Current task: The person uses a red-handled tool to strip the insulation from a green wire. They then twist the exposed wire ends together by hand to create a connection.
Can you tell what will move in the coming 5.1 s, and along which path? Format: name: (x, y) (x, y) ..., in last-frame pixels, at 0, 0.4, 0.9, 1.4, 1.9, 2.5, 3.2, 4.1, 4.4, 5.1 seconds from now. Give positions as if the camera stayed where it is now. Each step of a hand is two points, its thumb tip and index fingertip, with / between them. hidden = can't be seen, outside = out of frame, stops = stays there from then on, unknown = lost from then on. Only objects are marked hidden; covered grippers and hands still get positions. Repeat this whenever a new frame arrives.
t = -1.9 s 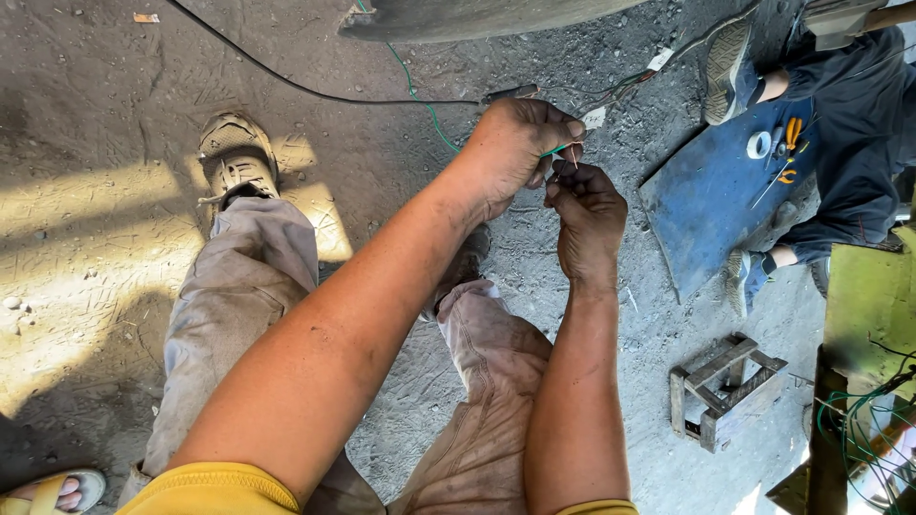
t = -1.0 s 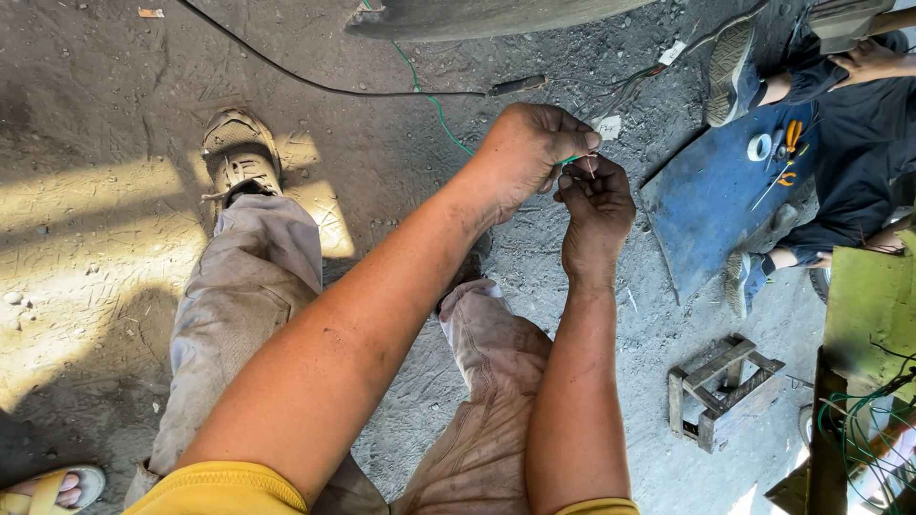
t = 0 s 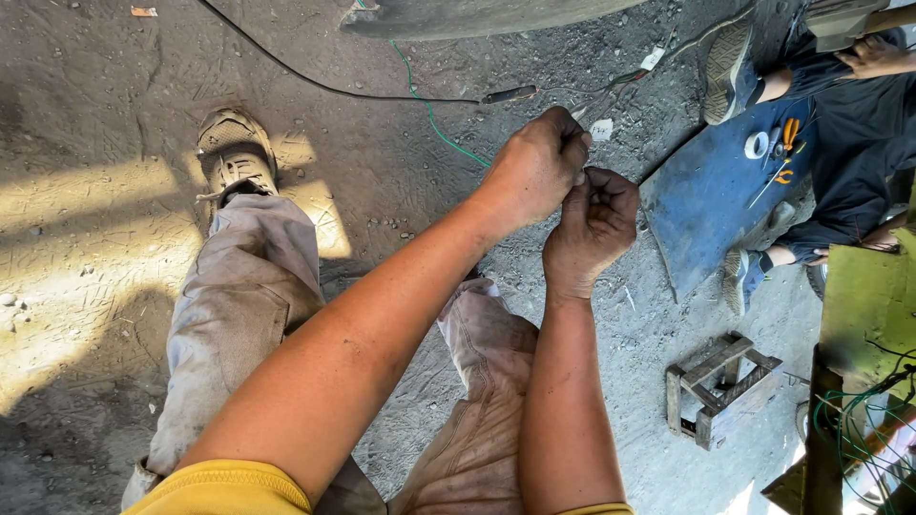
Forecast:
left hand: (587, 141)/(580, 150) (582, 147)/(575, 153) (586, 149)/(583, 154) (587, 152)/(589, 152) (584, 169)/(592, 163) (587, 164)/(591, 160) (584, 154)/(588, 151) (585, 159)/(592, 154) (582, 162)/(591, 155) (577, 160)/(584, 155)
right hand: (583, 178)/(591, 183) (567, 175)/(608, 156) (581, 174)/(600, 166) (587, 174)/(592, 170) (593, 177)/(590, 184) (601, 182)/(587, 180) (606, 181)/(604, 185) (587, 178)/(587, 181) (599, 176)/(595, 180) (594, 175)/(590, 170)

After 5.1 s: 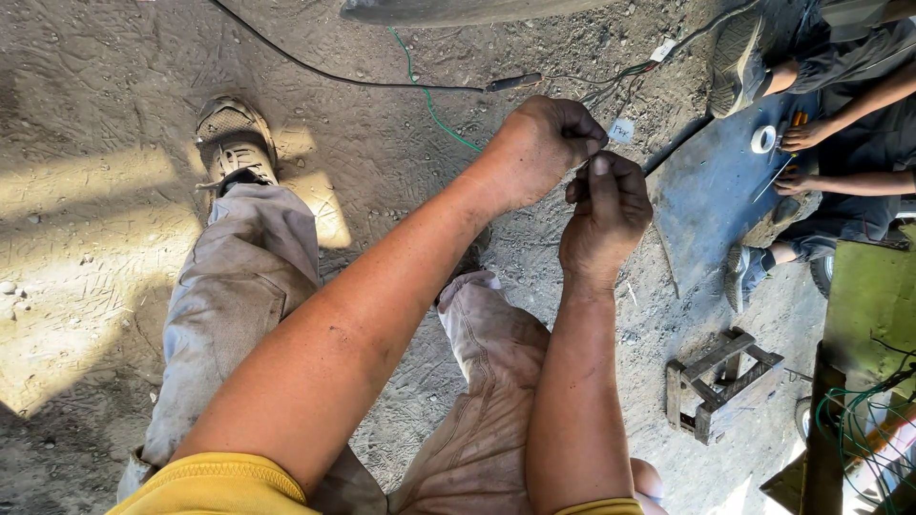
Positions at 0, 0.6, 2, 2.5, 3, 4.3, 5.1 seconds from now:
green wire: (444, 124) (450, 120) (472, 116) (452, 116) (425, 95) (417, 107) (413, 107)
dark cable with white tags: (640, 69) (637, 80) (638, 74) (629, 109) (621, 63) (618, 79) (615, 79)
left hand: (586, 151)/(594, 146) (567, 127)/(582, 125) (576, 162)/(585, 148) (561, 158)/(556, 157) (563, 158)/(537, 151) (549, 199)/(544, 190) (555, 181)/(532, 181)
right hand: (604, 167)/(600, 162) (623, 165)/(618, 170) (592, 174)/(590, 168) (542, 363)/(553, 346) (538, 366)/(559, 344) (540, 360)/(554, 335) (540, 361)/(553, 343)

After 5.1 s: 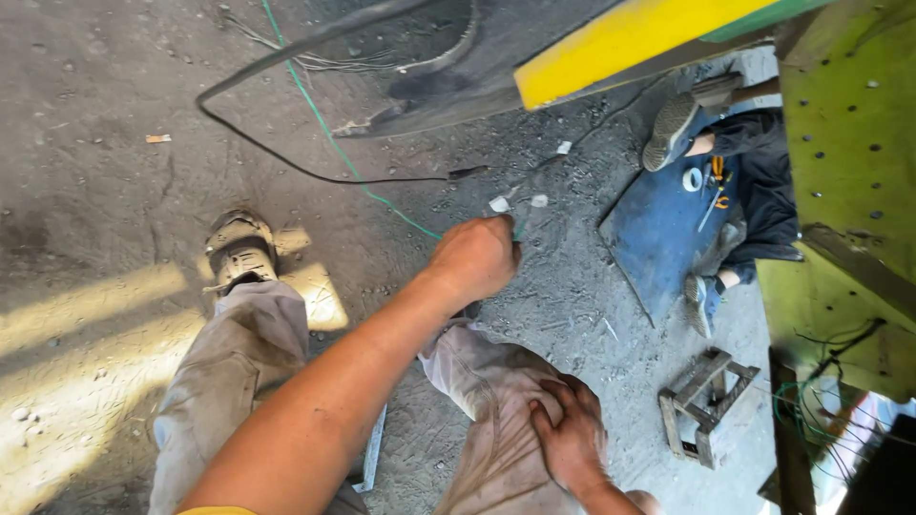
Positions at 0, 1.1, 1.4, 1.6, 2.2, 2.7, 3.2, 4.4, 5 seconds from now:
green wire: (389, 205) (384, 197) (396, 201) (393, 198) (387, 194) stops
dark cable with white tags: (545, 163) (549, 153) (559, 157) (552, 155) (548, 151) (544, 145) (538, 144) (549, 144) (551, 146)
left hand: (514, 247)/(496, 249) (505, 237)/(493, 236) (510, 248)/(502, 230) (514, 244)/(501, 233) (509, 235)/(499, 235) (500, 231)/(494, 228) (491, 225)/(485, 226) (501, 224)/(502, 222) (508, 226)/(501, 229)
right hand: (535, 406)/(544, 386) (540, 409)/(547, 386) (539, 416)/(548, 398) stops

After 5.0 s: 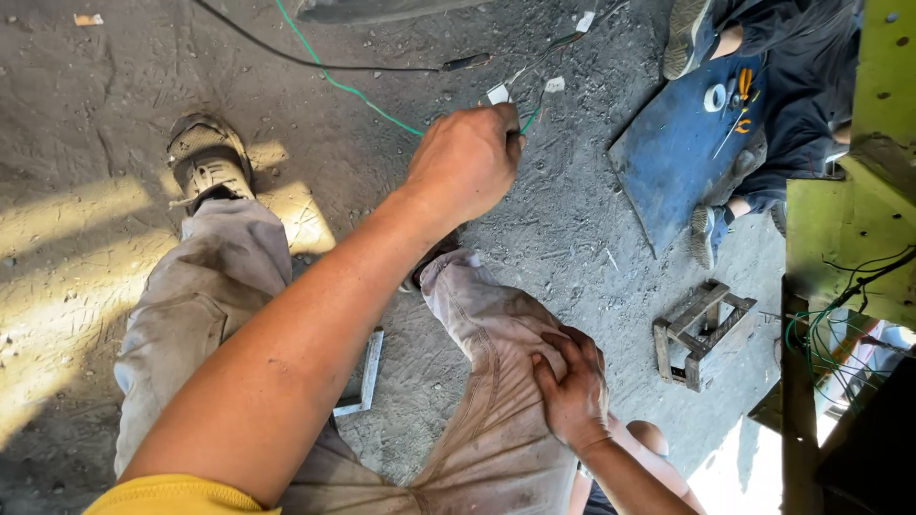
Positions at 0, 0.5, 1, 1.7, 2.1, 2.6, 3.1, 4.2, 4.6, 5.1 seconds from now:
green wire: (365, 99) (358, 98) (360, 99) (355, 94) (356, 95) (352, 114) stops
dark cable with white tags: (565, 40) (564, 41) (563, 44) (565, 30) (569, 31) (577, 55) (569, 47) stops
left hand: (509, 144)/(501, 148) (503, 143)/(499, 147) (503, 147)/(498, 149) (496, 136)/(486, 129) (497, 137)/(488, 130) (482, 170)/(483, 172) (482, 175)/(480, 177) (486, 166)/(479, 166) (496, 159)/(488, 155) (488, 166)/(484, 158)

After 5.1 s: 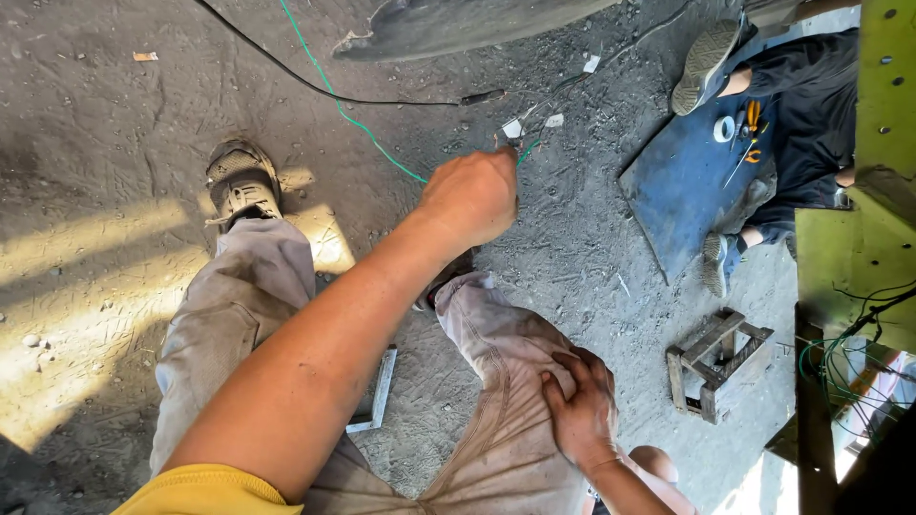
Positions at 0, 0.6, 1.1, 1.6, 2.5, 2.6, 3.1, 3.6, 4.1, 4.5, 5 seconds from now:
green wire: (369, 134) (364, 139) (367, 132) (369, 138) (369, 137) (368, 138) (378, 138) stops
dark cable with white tags: (574, 80) (571, 87) (571, 81) (574, 91) (572, 88) (574, 88) (580, 98) (582, 91) (585, 93) (584, 87) (585, 84)
left hand: (498, 191)/(495, 184) (493, 194)/(488, 195) (487, 195)/(490, 188) (508, 193)/(493, 199) (495, 201)/(491, 200) (499, 197)/(491, 201) (500, 212)/(496, 213) (504, 224)/(510, 213) (529, 233)/(522, 222) (523, 210)/(533, 197) (537, 198)/(522, 199)

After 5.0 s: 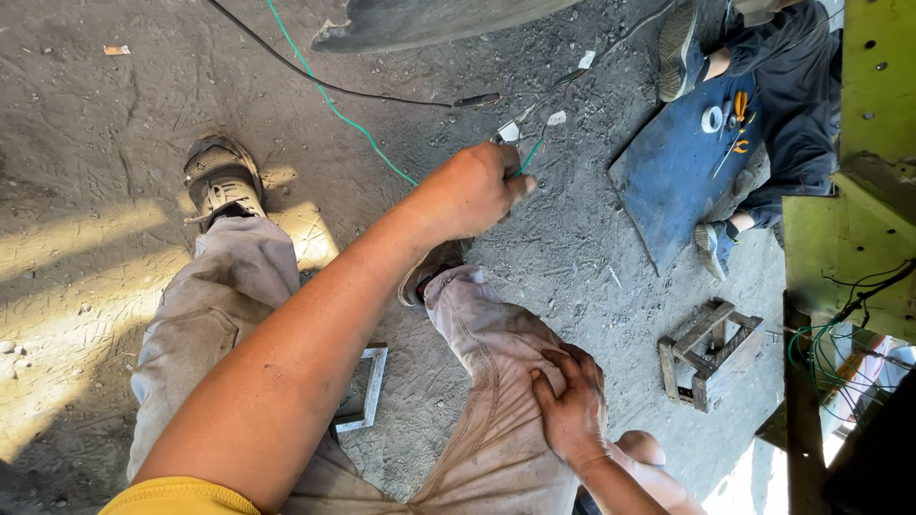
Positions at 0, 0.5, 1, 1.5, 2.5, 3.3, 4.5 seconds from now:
left hand: (524, 193)/(510, 194) (516, 177)/(504, 182) (516, 188)/(510, 196) (507, 199)/(503, 206) (502, 204)/(499, 214) (497, 205)/(500, 210) (497, 205)/(490, 208)
right hand: (535, 376)/(547, 358) (535, 380)/(547, 359) (572, 176)/(557, 181) (576, 161)/(554, 168) (552, 154)/(540, 157) (552, 151)/(546, 154) (541, 153)/(536, 161)

